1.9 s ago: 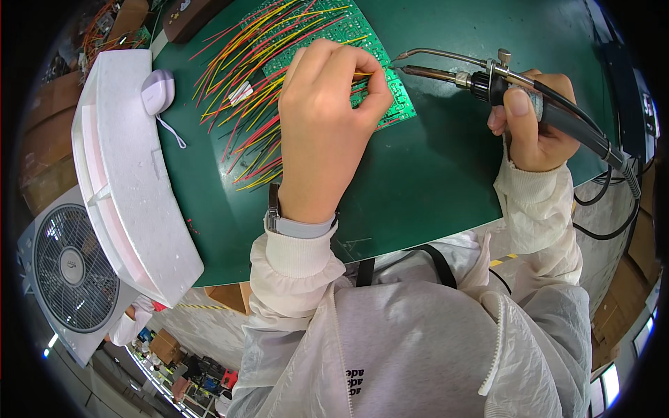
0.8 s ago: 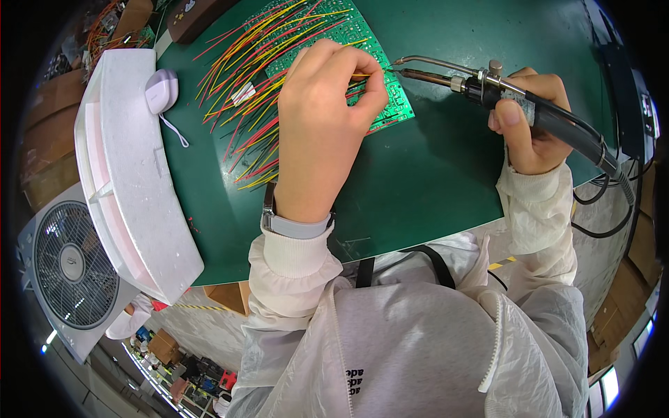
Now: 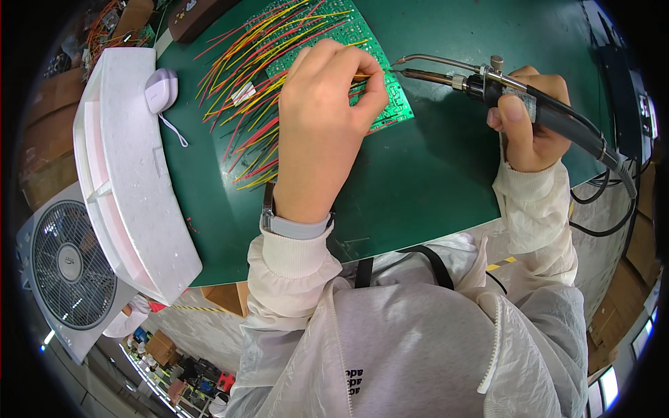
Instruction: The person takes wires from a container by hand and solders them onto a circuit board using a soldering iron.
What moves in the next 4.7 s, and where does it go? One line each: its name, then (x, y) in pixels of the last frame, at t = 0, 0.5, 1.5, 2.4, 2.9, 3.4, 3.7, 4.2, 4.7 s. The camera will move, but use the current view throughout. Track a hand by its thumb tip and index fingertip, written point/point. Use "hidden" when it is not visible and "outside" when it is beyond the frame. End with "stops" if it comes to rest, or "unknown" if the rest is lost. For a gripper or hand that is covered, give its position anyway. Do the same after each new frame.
soldering iron: (497, 92) (494, 94) (542, 57) (531, 54) (531, 49) (535, 58) (524, 58) stops
left hand: (369, 77)/(364, 71) (369, 78)/(366, 71) (373, 83)/(362, 76) (176, 180)/(145, 161) (98, 149)/(96, 145) (104, 141)/(104, 143) (89, 147)/(90, 145) (84, 152)/(83, 149) (82, 145)/(83, 143)
right hand: (496, 98)/(515, 92) (493, 99)/(511, 93) (550, 63)/(552, 57) (527, 55)/(532, 48) (516, 49)/(531, 39) (523, 59)/(543, 53) (512, 57)/(531, 51) (515, 61)/(529, 52) (512, 63)/(527, 54)

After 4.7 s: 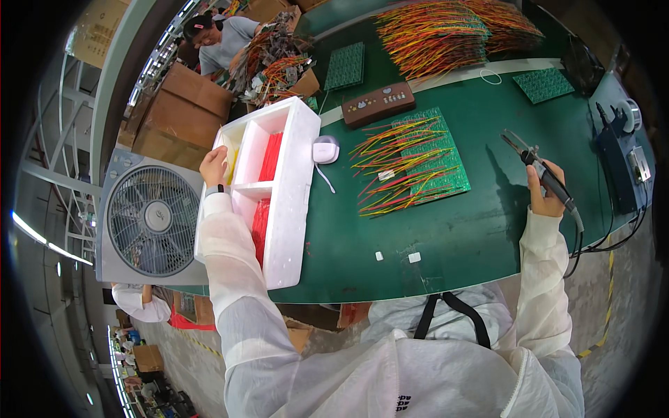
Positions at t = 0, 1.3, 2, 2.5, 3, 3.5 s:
soldering iron: (536, 165) (525, 182) (522, 196) stops
thin yellow wire: (227, 153) (446, 180) (451, 189) stops
left hand: (223, 149)/(221, 148) (451, 182)/(452, 177) stops
right hand: (529, 169)/(538, 161) (516, 189)/(529, 178) (524, 195)/(531, 194) stops

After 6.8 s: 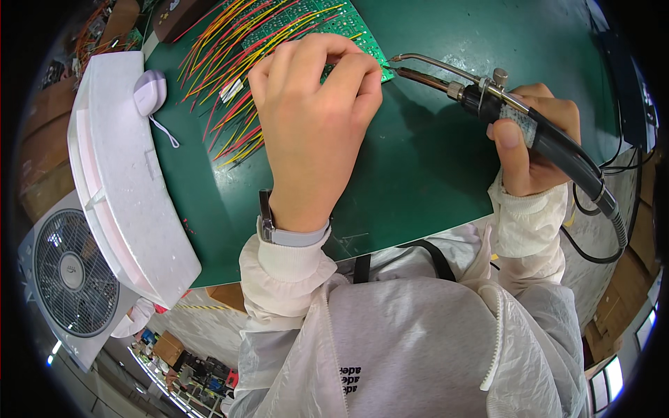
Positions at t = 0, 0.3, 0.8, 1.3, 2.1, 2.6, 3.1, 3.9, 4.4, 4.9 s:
soldering iron: (500, 109) (501, 108) (497, 111) (493, 108) (493, 110) (495, 111) (493, 110) (541, 72) (549, 57) (546, 56)
green circuit board with wires: (314, 29) (314, 29) (314, 29) (314, 29) (314, 29) (314, 29) (314, 29) (314, 29) (314, 29) (298, 49)
right hand: (489, 127)/(520, 104) (492, 127)/(523, 106) (485, 125)/(517, 104) (481, 124)/(517, 103) (481, 123)/(516, 102) (482, 126)/(517, 104) (481, 126)/(516, 104) (536, 84)/(559, 77) (535, 62)/(555, 59) (528, 53)/(544, 57)

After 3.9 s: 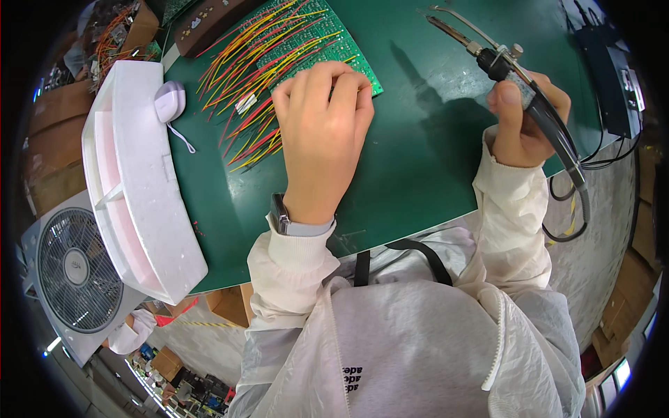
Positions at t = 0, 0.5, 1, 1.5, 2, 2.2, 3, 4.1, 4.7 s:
soldering iron: (507, 74) (517, 61) (516, 61) (516, 57) (509, 57) (504, 58) (508, 64) (517, 62) (494, 54)
green circuit board with wires: (316, 50) (316, 50) (308, 68) (301, 57) (344, 114) (352, 113) stops
left hand: (361, 93)/(358, 86) (372, 101)/(345, 65) (369, 128)/(303, 80) (355, 108)/(290, 45) (400, 182)/(341, 123) (357, 191)/(289, 131) (141, 112)/(139, 113) (137, 104)/(140, 105) (91, 92)/(92, 86)
right hand: (502, 86)/(524, 77) (503, 67)/(524, 63) (499, 61)/(515, 63) (502, 58)/(515, 57) (499, 61)/(515, 59) (496, 62)/(510, 57) (499, 68)/(515, 62) (509, 67)/(523, 61) (483, 53)/(496, 48)

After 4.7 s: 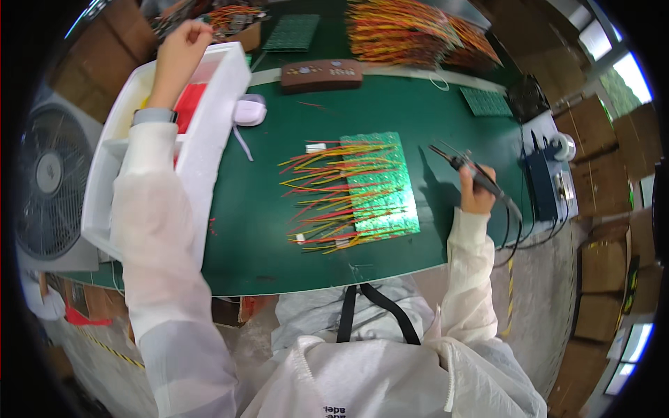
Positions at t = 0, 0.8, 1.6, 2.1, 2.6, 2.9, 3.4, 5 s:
soldering iron: (470, 170) (459, 155) (457, 161) (454, 162) (454, 161) (452, 160) (452, 160) hidden
thin red wire: (199, 33) (380, 149) (378, 144) (378, 143) (379, 142) (379, 143) (379, 143) (347, 145)
left hand: (217, 38)/(217, 36) (394, 142)/(392, 139) stops
right hand: (465, 169)/(472, 167) (452, 157)/(466, 153) (454, 159)/(462, 161) stops

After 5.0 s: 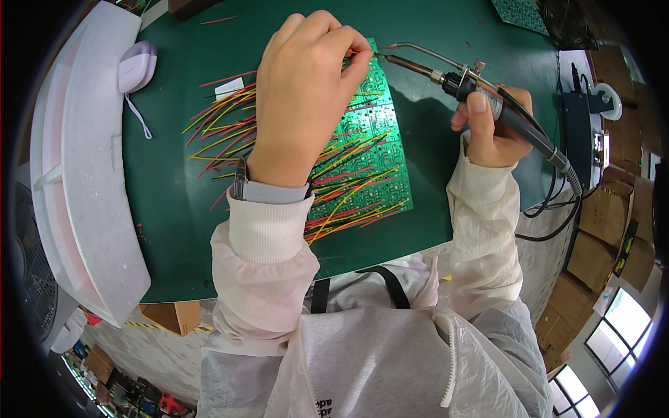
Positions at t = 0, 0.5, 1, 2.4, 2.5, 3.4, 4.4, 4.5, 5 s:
soldering iron: hidden (474, 91) (475, 91) (498, 69) (501, 73) (503, 77) (495, 78) (493, 77) (494, 100)
thin red wire: hidden hidden hidden hidden hidden (82, 72) hidden hidden (356, 78)

